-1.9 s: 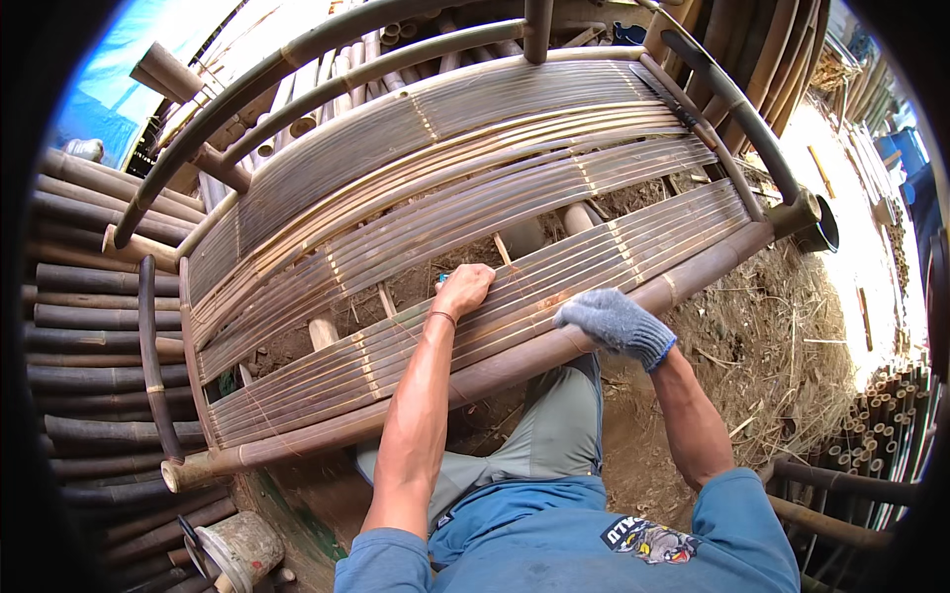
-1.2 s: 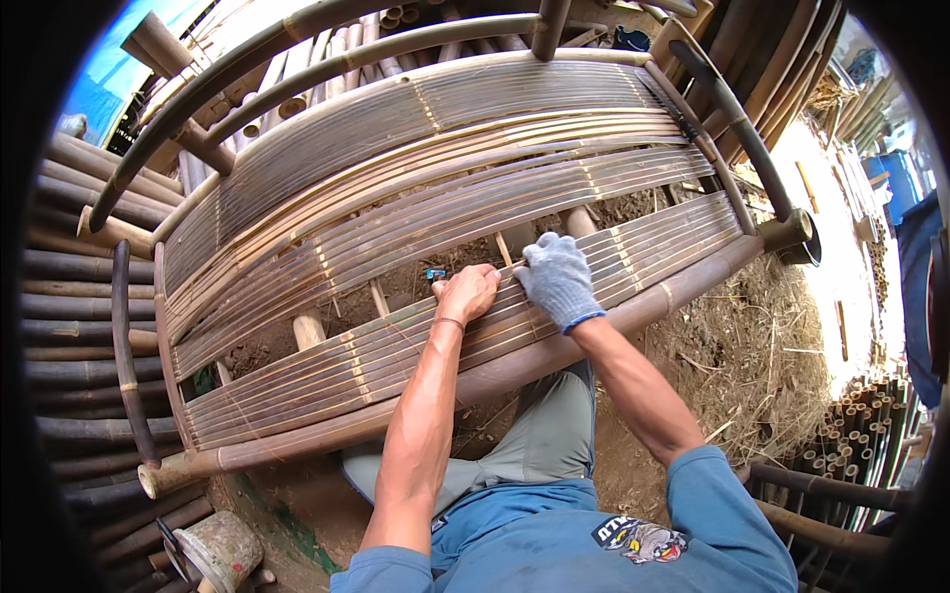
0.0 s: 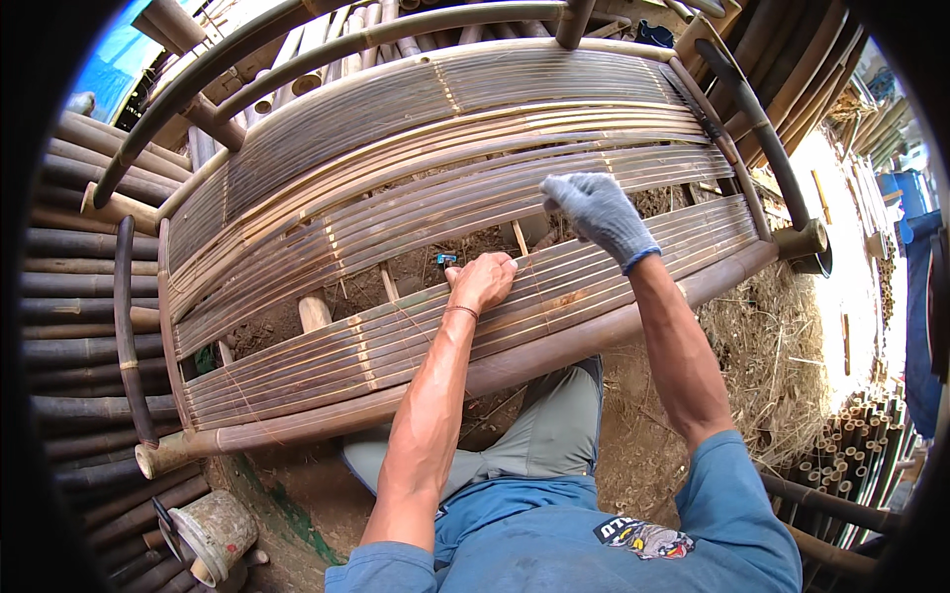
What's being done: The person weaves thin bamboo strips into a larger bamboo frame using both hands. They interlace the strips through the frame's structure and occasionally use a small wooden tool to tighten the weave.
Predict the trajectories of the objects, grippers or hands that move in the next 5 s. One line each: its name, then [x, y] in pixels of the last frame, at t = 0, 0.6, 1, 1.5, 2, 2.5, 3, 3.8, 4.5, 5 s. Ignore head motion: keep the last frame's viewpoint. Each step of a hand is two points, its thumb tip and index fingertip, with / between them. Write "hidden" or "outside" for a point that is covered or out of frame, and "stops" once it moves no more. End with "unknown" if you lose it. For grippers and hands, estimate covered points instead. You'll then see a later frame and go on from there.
thin orange binding cord: [537, 234] [540, 269] [572, 294] [567, 276] stops
thin orange binding cord: hidden hidden hidden hidden [689, 229] [706, 207] [694, 234] [719, 235] [781, 304] [675, 184]
left hand: [513, 264]/[510, 273] [513, 267]/[515, 261] [523, 254]/[519, 254] [525, 254]/[510, 238] [637, 220]/[615, 201] [675, 215]/[651, 211] [671, 226]/[645, 223] [724, 210]/[726, 198] [774, 292]/[764, 278] [645, 207]/[641, 213]
right hand: [555, 193]/[562, 218] [559, 285]/[569, 288] [606, 317]/[608, 313] [737, 388]/[752, 389] [715, 249]/[729, 229] [760, 212]/[748, 220] [718, 248]/[720, 257] [713, 271]/[710, 275] [807, 315]/[803, 319] [725, 174]/[722, 178]

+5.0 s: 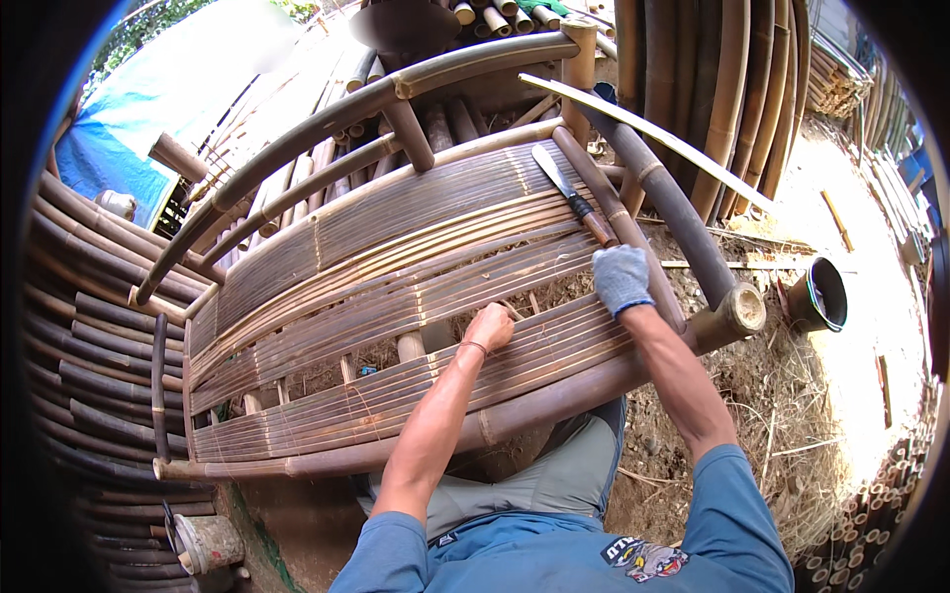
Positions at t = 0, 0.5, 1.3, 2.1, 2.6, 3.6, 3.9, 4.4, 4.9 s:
thin orange binding cord: [542, 289] [538, 315] [559, 310] [636, 360] [554, 317] [547, 301] [550, 292] [561, 334] [549, 335]
left hand: [507, 321]/[509, 327] [530, 315]/[524, 320] [523, 300]/[524, 307] [527, 301]/[519, 313] [528, 318]/[515, 333] [535, 323]/[530, 332] [538, 325]/[534, 329] [537, 329]/[534, 327] [439, 334]/[435, 321]
right hand: [603, 260]/[605, 265] [550, 309]/[549, 304] [630, 286]/[620, 291] [870, 483]/[867, 483] [575, 290]/[587, 300] [573, 283]/[569, 298] [576, 270]/[587, 284] [586, 373]/[591, 374] [614, 328]/[610, 316]

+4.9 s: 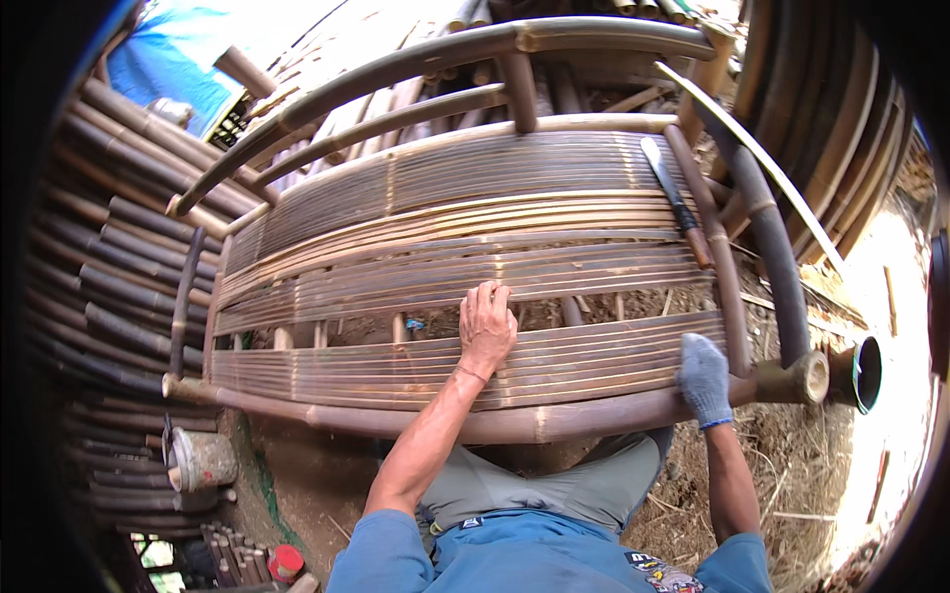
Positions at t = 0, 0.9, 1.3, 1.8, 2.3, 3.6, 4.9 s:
thin orange binding cord: [631, 348] [631, 348] [631, 348] [631, 348] [746, 320] [681, 335] [659, 405]
long thin bamboo slat: [371, 310] [352, 329] [351, 340] [361, 334] stops
left hand: [509, 311]/[509, 296] [480, 325]/[456, 328] [477, 325]/[452, 339] [505, 324]/[501, 310] [641, 312]/[632, 305] [615, 291]/[616, 295] [592, 314]/[577, 326]
right hand: [685, 353]/[684, 340] [685, 279]/[686, 275] [679, 284]/[678, 284] [668, 302]/[669, 310] [845, 334]/[834, 335] [782, 392]/[763, 395] [818, 478]/[810, 479]

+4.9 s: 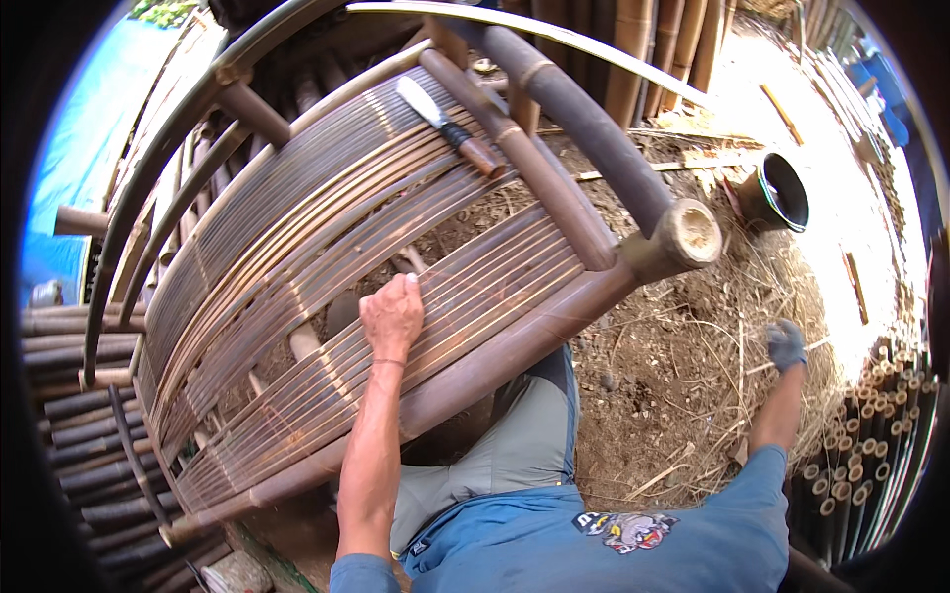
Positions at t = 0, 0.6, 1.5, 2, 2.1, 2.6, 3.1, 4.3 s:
thin orange binding cord: hidden [281, 408] [281, 408] [281, 408] [281, 408] [281, 408] [300, 428] [308, 387]
thin orange binding cord: [572, 316] [458, 282] [464, 284] [477, 276] [480, 276] [432, 314] hidden hidden
long thin bamboo slat: [242, 414] [242, 414] [242, 414] [242, 414] [242, 414] [242, 414] [242, 414] [249, 395]
left hand: [412, 276]/[407, 294] [424, 268]/[423, 272] [431, 266]/[427, 280] [431, 261]/[429, 275] [426, 255]/[422, 261] [331, 425]/[318, 436] [319, 491]/[320, 487] [277, 390]/[277, 378]
right hand: [784, 318]/[776, 322] [473, 277]/[507, 235] [480, 309]/[495, 308] [506, 307]/[512, 306] [504, 299]/[519, 303] [521, 326]/[541, 269] [255, 389]/[269, 400] [320, 419]/[326, 414]

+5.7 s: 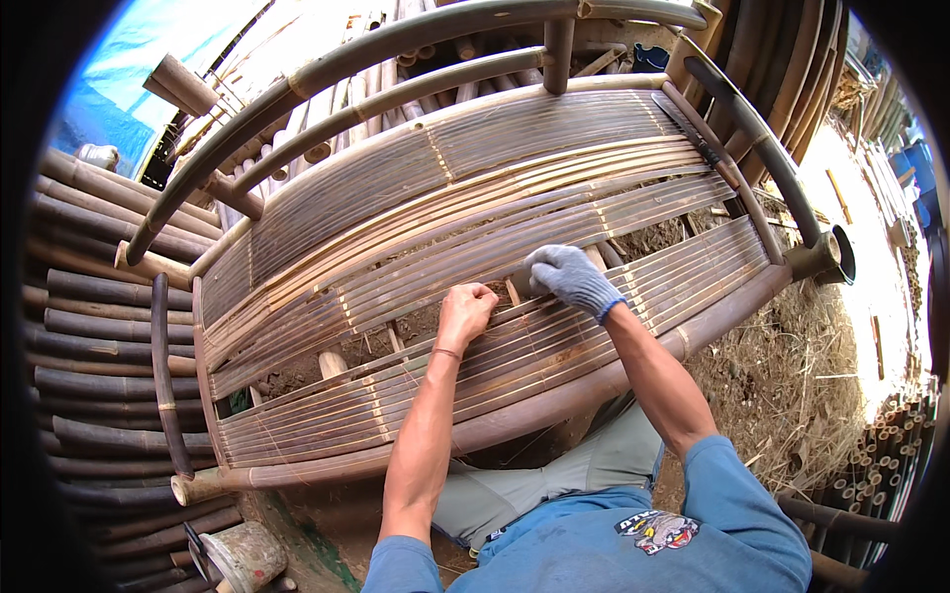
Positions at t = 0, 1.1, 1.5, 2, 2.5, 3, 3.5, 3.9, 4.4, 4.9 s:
thin orange binding cord: [512, 301] [587, 387] [523, 326] [530, 329] [545, 330] [572, 325] stops
thin orange binding cord: [411, 378] [411, 378] [411, 378] [411, 378] [411, 378] [411, 378] [514, 432] [411, 344] [395, 351] [419, 376]
left hand: [499, 296]/[497, 299] [677, 496]/[672, 493] [493, 299]/[487, 295] [510, 306]/[502, 319] [510, 304]/[509, 310] [462, 414]/[444, 420] [557, 506]/[546, 495] [407, 355]/[400, 351] [409, 359]/[403, 361] [419, 358]/[415, 349]
right hand: [545, 266]/[542, 261] [676, 323]/[659, 333] [602, 221]/[574, 237] [548, 360]/[555, 360] [578, 377]/[583, 375] [671, 341]/[655, 358] [416, 386]/[429, 394] [397, 329]/[385, 347] [396, 292]/[378, 309] [410, 407]/[416, 401]

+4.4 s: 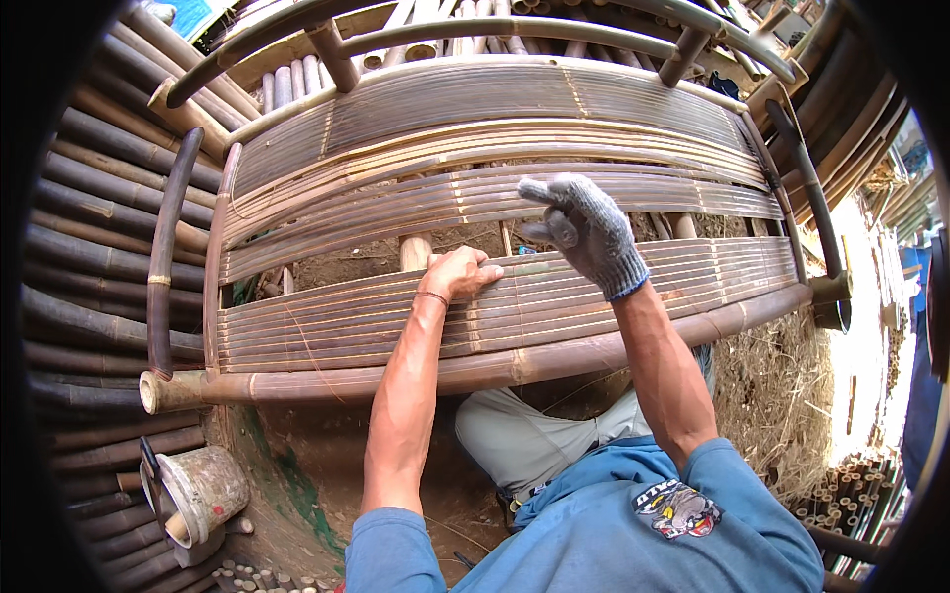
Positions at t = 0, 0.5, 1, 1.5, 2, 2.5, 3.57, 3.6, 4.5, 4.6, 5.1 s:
thin orange binding cord: [512, 252] [505, 293] [546, 284] [501, 226] [496, 262] [498, 252] [566, 332] [569, 337] [529, 271] [522, 279] [532, 278]
left hand: [502, 272]/[485, 276] [513, 274]/[498, 267] [523, 293]/[531, 252] [442, 231]/[452, 234] [484, 254]/[476, 256] [497, 252]/[497, 257] [648, 432]/[633, 430] [649, 441]/[635, 440] [501, 258]/[493, 264] [512, 256]/[503, 262] [508, 255]/[500, 261]
right hand: [581, 180]/[556, 190] [503, 320]/[510, 315] [568, 300]/[571, 305] [726, 213]/[717, 221] [513, 257]/[512, 258] [503, 253]/[506, 246] [763, 322]/[749, 329] [700, 290]/[680, 305] [549, 286]/[566, 291] [529, 307]/[537, 302] [558, 315]/[563, 316]

